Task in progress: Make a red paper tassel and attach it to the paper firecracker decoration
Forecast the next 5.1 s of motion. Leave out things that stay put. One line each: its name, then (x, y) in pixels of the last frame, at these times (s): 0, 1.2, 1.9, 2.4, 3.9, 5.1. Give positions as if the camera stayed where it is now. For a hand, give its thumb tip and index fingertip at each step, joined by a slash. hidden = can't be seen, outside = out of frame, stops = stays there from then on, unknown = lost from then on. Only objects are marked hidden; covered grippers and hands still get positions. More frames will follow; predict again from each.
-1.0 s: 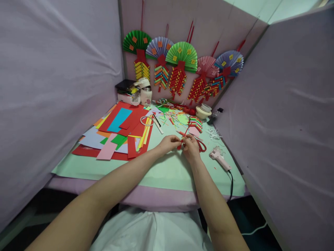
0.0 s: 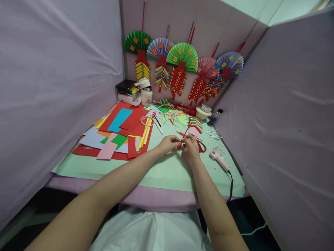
small red paper tassel: (180, 146) (181, 146) (180, 146) (180, 146) (177, 142) (161, 124)
left hand: (181, 144)/(181, 145) (181, 145)/(181, 146) (181, 144)/(181, 145) (182, 144)/(181, 144) (178, 140)/(178, 140) (163, 123)/(162, 121)

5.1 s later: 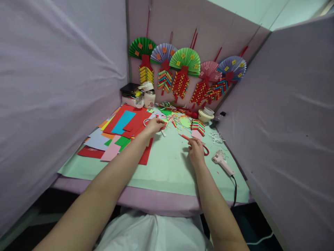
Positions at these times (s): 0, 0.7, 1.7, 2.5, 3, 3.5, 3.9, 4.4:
small red paper tassel: (164, 126) (174, 124) stops
paper firecracker decoration on pink card: (198, 128) (198, 128) (198, 128) hidden hidden (196, 124) (196, 112) (191, 106)
left hand: (166, 125)/(165, 124) (159, 132)/(158, 129) (160, 128)/(159, 126) (161, 128)/(160, 127) (161, 128)/(160, 127) (160, 128)/(161, 127) (159, 128)/(161, 127) (162, 121)/(158, 117)

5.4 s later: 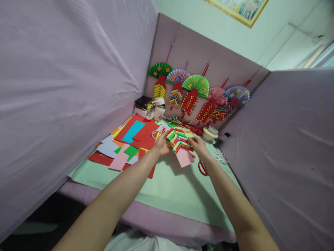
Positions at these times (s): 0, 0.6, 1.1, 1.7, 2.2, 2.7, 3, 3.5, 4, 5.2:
paper firecracker decoration on pink card: (178, 142) (177, 144) (179, 144) (184, 148) (184, 150) (183, 150) (183, 150) (185, 149) (186, 149) (186, 146)
left hand: (170, 130)/(175, 135) (174, 138)/(175, 137) (172, 137)/(173, 136) (181, 150)/(182, 138) (183, 151)/(186, 140) unknown
right hand: (188, 138)/(189, 140) (177, 139)/(178, 143) (193, 122)/(195, 126) (186, 141)/(184, 140) (185, 144)/(182, 142) (185, 145)/(185, 144) (185, 144)/(184, 143) (192, 142)/(193, 134) (194, 144)/(194, 143) (192, 150)/(190, 145)

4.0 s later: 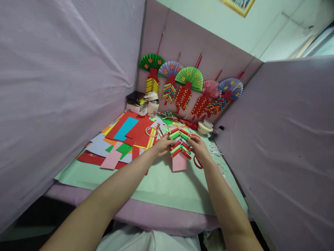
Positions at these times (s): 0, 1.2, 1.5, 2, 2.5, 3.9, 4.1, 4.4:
paper firecracker decoration on pink card: (180, 144) (179, 140) (180, 140) (184, 146) (192, 147) (215, 155) (213, 150) (197, 150)
left hand: (178, 142)/(177, 133) (179, 143)/(181, 136) (182, 141)/(182, 135) (185, 148)/(187, 143) (193, 151)/(193, 144) (178, 125)/(178, 125) (186, 116)/(185, 118) (199, 137)/(200, 142)
right hand: (188, 138)/(188, 138) (186, 144)/(184, 139) (186, 145)/(185, 140) (194, 144)/(194, 139) (197, 145)/(195, 141) (223, 150)/(220, 146) (220, 147)/(215, 146) (205, 145)/(203, 140)

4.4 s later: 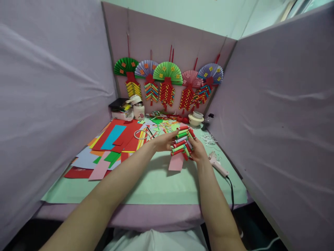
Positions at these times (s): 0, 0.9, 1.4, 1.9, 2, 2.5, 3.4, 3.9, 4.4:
paper firecracker decoration on pink card: (182, 144) (159, 134) (147, 130) (146, 130) (148, 130) (155, 135) (158, 139) stops
red-handled scissors: (187, 151) (188, 150) (177, 170) (159, 184) (159, 184) (161, 180) (163, 176) stops
left hand: (179, 130)/(184, 135) (155, 134)/(156, 130) (146, 128)/(145, 126) (143, 127)/(142, 124) (144, 129)/(143, 125) (152, 134)/(152, 132) (154, 139)/(155, 136) (155, 139)/(155, 137) (156, 140)/(156, 139)
right hand: (189, 137)/(187, 132) (190, 153)/(192, 153) (181, 167)/(180, 167) (155, 189)/(160, 177) (154, 192)/(161, 176) (155, 188)/(163, 172) (161, 176)/(166, 170) stops

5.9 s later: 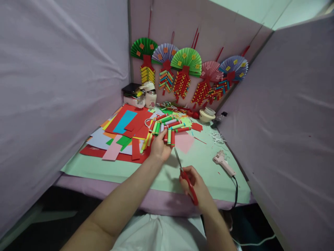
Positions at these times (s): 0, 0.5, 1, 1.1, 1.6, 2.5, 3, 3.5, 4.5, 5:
paper firecracker decoration on pink card: (169, 130) (177, 139) (181, 144) (181, 144) (182, 147) (181, 148) (182, 147) (176, 135) (172, 133) (176, 135)
red-handled scissors: (185, 178) (217, 175) (210, 175) (210, 175) (209, 175) (207, 176) (206, 175) (197, 155) (191, 155) (209, 150)
left hand: (168, 129)/(168, 126) (174, 133)/(175, 130) (179, 140)/(181, 138) (180, 141)/(182, 139) (181, 143)/(183, 141) (181, 144)/(184, 142) (182, 144)/(185, 142) (176, 131)/(177, 129) (170, 129)/(173, 128) (172, 137)/(177, 131)
right hand: (180, 182)/(183, 175) (216, 179)/(213, 173) (206, 178)/(205, 172) (205, 179)/(204, 172) (203, 178)/(202, 171) (204, 180)/(202, 175) (201, 178)/(200, 174) (191, 157)/(192, 155) (188, 159)/(188, 155) (205, 152)/(205, 148)

